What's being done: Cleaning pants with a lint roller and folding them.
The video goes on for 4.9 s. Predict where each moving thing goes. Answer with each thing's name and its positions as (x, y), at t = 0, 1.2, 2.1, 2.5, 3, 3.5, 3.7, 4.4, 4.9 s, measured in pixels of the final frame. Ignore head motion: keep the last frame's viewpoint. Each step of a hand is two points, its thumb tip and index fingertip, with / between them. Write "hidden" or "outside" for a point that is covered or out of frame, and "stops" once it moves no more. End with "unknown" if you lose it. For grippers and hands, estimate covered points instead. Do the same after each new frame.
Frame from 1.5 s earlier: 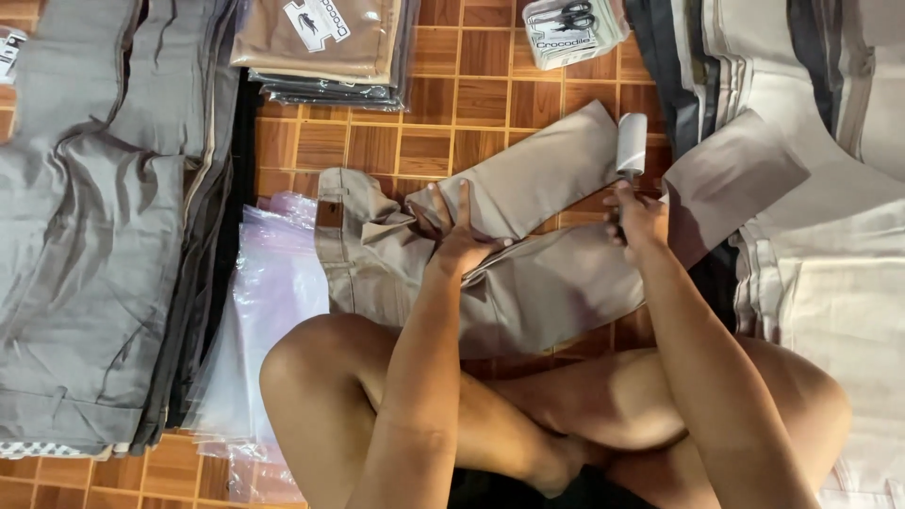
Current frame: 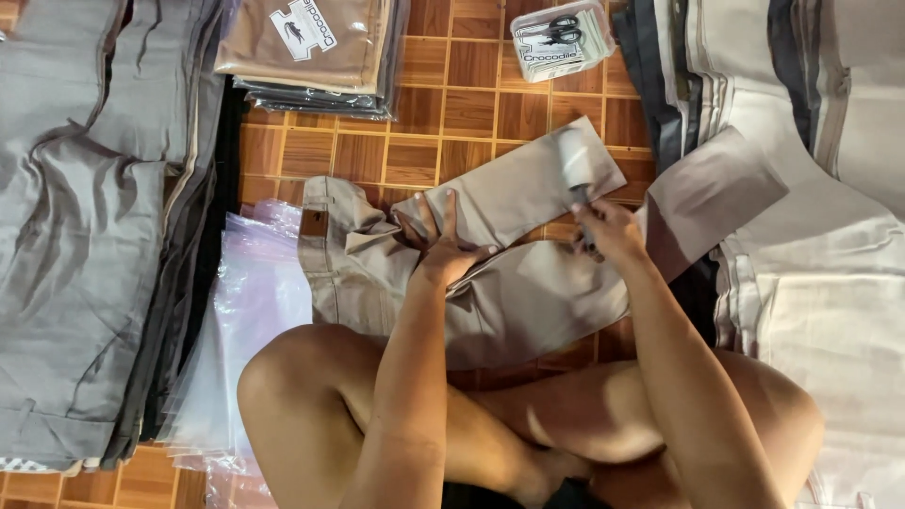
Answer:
white lint roller with grey handle: (577, 175) (628, 183) (491, 212) (597, 156) (582, 186) (595, 182) (557, 189) (506, 198) (600, 141)
left hand: (500, 249)/(447, 183) (494, 247)/(449, 189) (495, 242)/(445, 186) (497, 242)/(446, 183) (492, 238)/(441, 183) (495, 244)/(445, 186) (495, 243)/(447, 186) (513, 248)/(468, 185) (527, 247)/(479, 180)
right hand: (574, 211)/(576, 222) (596, 211)/(599, 220) (518, 235)/(521, 235) (595, 185)/(592, 190) (584, 215)/(585, 219) (592, 212)/(595, 216) (570, 223)/(570, 225) (534, 221)/(536, 217) (600, 177)/(615, 172)

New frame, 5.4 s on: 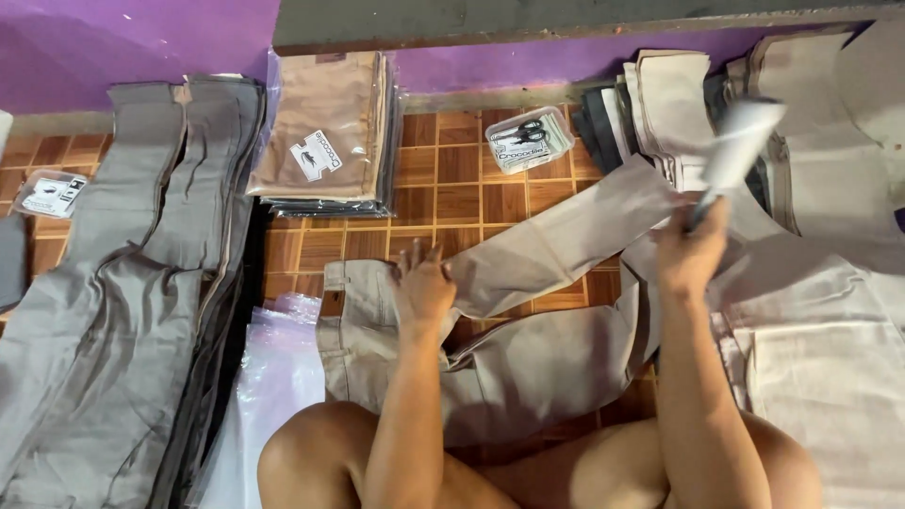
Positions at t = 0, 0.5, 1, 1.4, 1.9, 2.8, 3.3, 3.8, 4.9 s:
white lint roller with grey handle: (727, 164) (602, 204) (580, 213) (553, 219) (582, 216) (566, 214) (508, 256) (571, 240) (519, 296)
beige pants: (488, 332) (490, 335) (488, 343) (485, 347) (469, 331) (467, 320) (477, 338) stops
left hand: (450, 267)/(439, 241) (488, 309)/(487, 306) (448, 357)/(437, 344) (438, 292)/(425, 264) (358, 272)/(322, 284) (436, 288)/(416, 255) (462, 339)/(417, 289) (471, 341)/(416, 289) (485, 341)/(417, 284)
right hand: (673, 209)/(684, 197) (585, 238)/(594, 236) (582, 250)/(595, 228) (565, 252)/(573, 234) (588, 244)/(598, 228) (572, 246)/(578, 230) (524, 276)/(524, 275) (575, 264)/(580, 264) (549, 309)/(552, 323)

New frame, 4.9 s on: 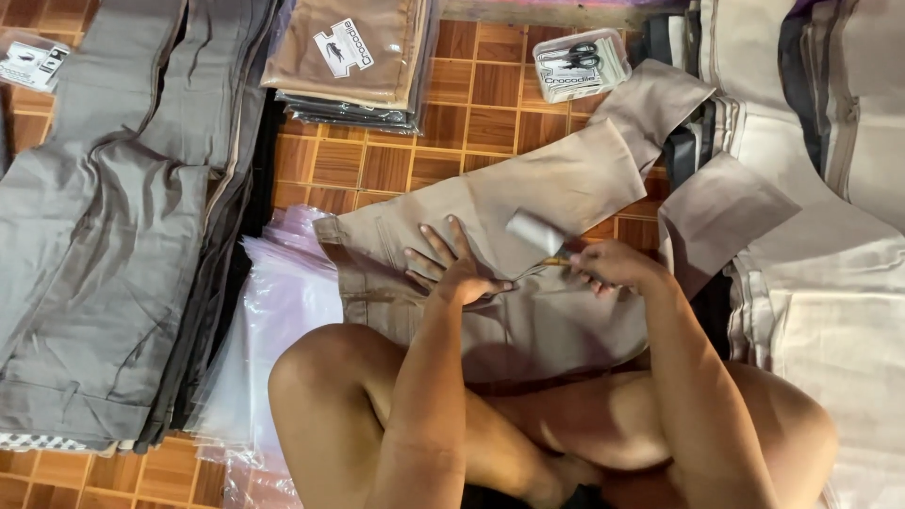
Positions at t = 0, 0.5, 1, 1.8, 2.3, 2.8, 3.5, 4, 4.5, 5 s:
white lint roller with grey handle: (549, 240) (505, 243) (588, 175) (585, 165) (597, 166) (511, 246) (552, 253) (536, 277) (539, 223) (594, 177)
right hand: (579, 256)/(579, 271) (539, 262)/(533, 263) (587, 205)/(584, 217) (582, 202)/(593, 198) (589, 199)/(598, 200) (548, 260)/(546, 262) (578, 270)/(578, 277) (571, 286)/(573, 285) (563, 248)/(564, 257) (589, 209)/(598, 207)

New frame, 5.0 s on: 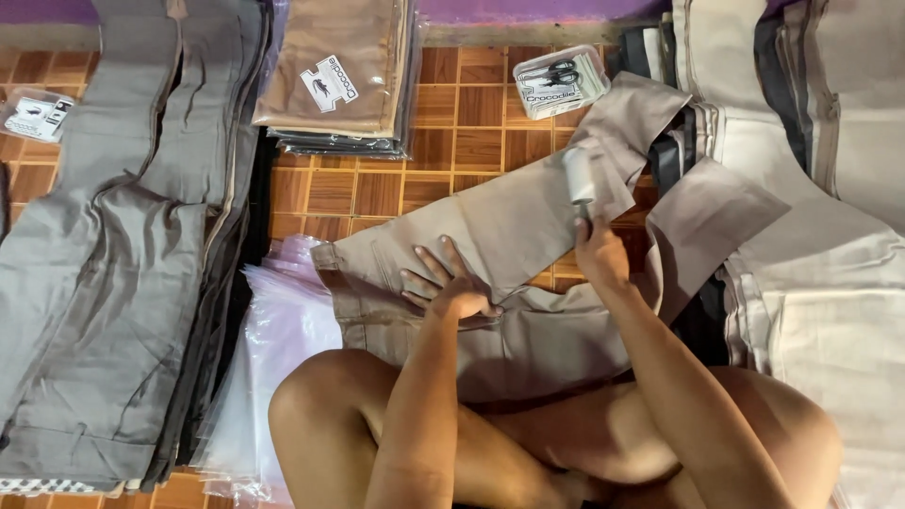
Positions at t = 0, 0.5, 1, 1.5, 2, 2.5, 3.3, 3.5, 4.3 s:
white lint roller with grey handle: (580, 191) (571, 188) (686, 136) (812, 136) (572, 208) (576, 220) (564, 234) (564, 233) (582, 212)
beige pants: (509, 293) (506, 294) (547, 290) (573, 276) (555, 278) stops
left hand: (502, 310)/(439, 239) (499, 311)/(438, 240) (549, 293)/(510, 233) (569, 271)/(531, 221) (528, 270)/(461, 230) (545, 290)/(464, 253) stops
right hand: (577, 223)/(586, 220) (587, 212)/(599, 210) (697, 189)/(710, 187) (792, 202)/(807, 208) (588, 240)/(593, 240) (597, 244)/(605, 255) (597, 253)/(602, 259) (594, 255)/(600, 258) (598, 243)/(605, 241)

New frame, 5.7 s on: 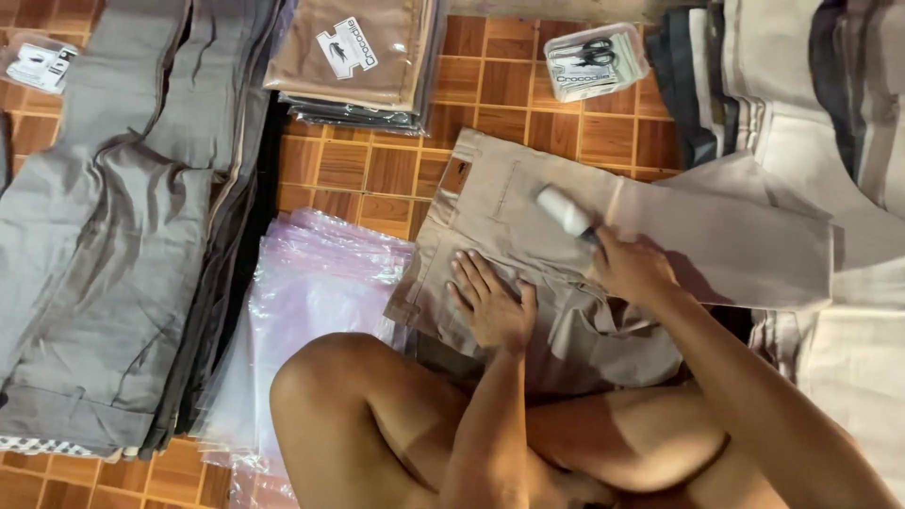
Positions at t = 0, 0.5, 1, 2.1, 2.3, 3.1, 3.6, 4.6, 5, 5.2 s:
white lint roller with grey handle: (574, 219) (553, 206) (550, 184) (512, 172) (480, 220) (524, 27) (649, 56) (669, 50) stops
beige pants: (580, 276) (569, 267) (565, 267) (561, 258) (562, 255) (561, 246) (563, 249) (554, 258) (558, 291) (548, 293)
left hand: (524, 286)/(472, 253) (519, 284)/(468, 248) (518, 286)/(468, 252) (519, 279)/(471, 247) (518, 274)/(471, 245) (516, 272)/(466, 242) (512, 269)/(465, 240) (504, 271)/(452, 243) (452, 249)/(447, 253) (374, 273)/(378, 262)
right hand: (593, 252)/(597, 239) (571, 228)/(577, 225) (562, 210)/(568, 208) (527, 187)/(535, 188) (506, 219)/(509, 217) (543, 55)/(549, 49) outside (535, 370)/(539, 363) (427, 353)/(429, 340) (422, 328)/(427, 314)

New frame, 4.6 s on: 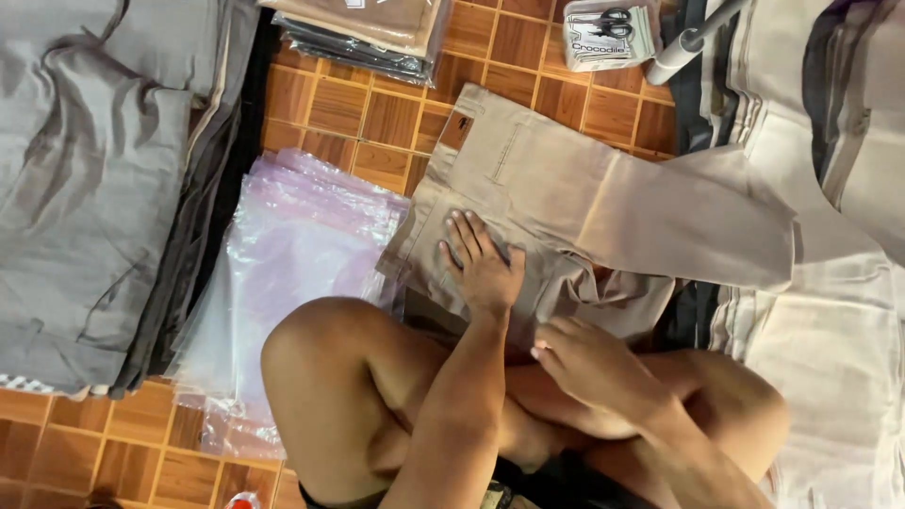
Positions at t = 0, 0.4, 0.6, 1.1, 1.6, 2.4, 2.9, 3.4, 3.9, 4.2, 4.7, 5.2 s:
beige pants: (566, 243) (566, 277) (561, 279) (674, 304) (630, 327) (646, 335) (640, 314) (624, 308) (623, 313) (619, 318) (596, 339) (585, 311)
left hand: (514, 249)/(467, 216) (475, 227)/(466, 228) (402, 245)/(403, 232) (390, 291)/(399, 258) (510, 283)/(498, 264) (489, 284)/(471, 312) (565, 289)/(544, 286) (552, 288)/(539, 285) (556, 288)/(548, 288) (550, 297)/(535, 282) (504, 316)/(525, 311) (534, 353)/(533, 299)
right hand: (541, 352)/(544, 345) (426, 318)/(428, 305) (424, 295)/(430, 281) outside (771, 332)/(759, 315) (766, 312)/(745, 344) (572, 304)/(565, 310) (543, 302)/(557, 293) (548, 304)/(564, 298) (555, 305)/(550, 296) (595, 290)/(619, 268) (532, 321)/(541, 310)

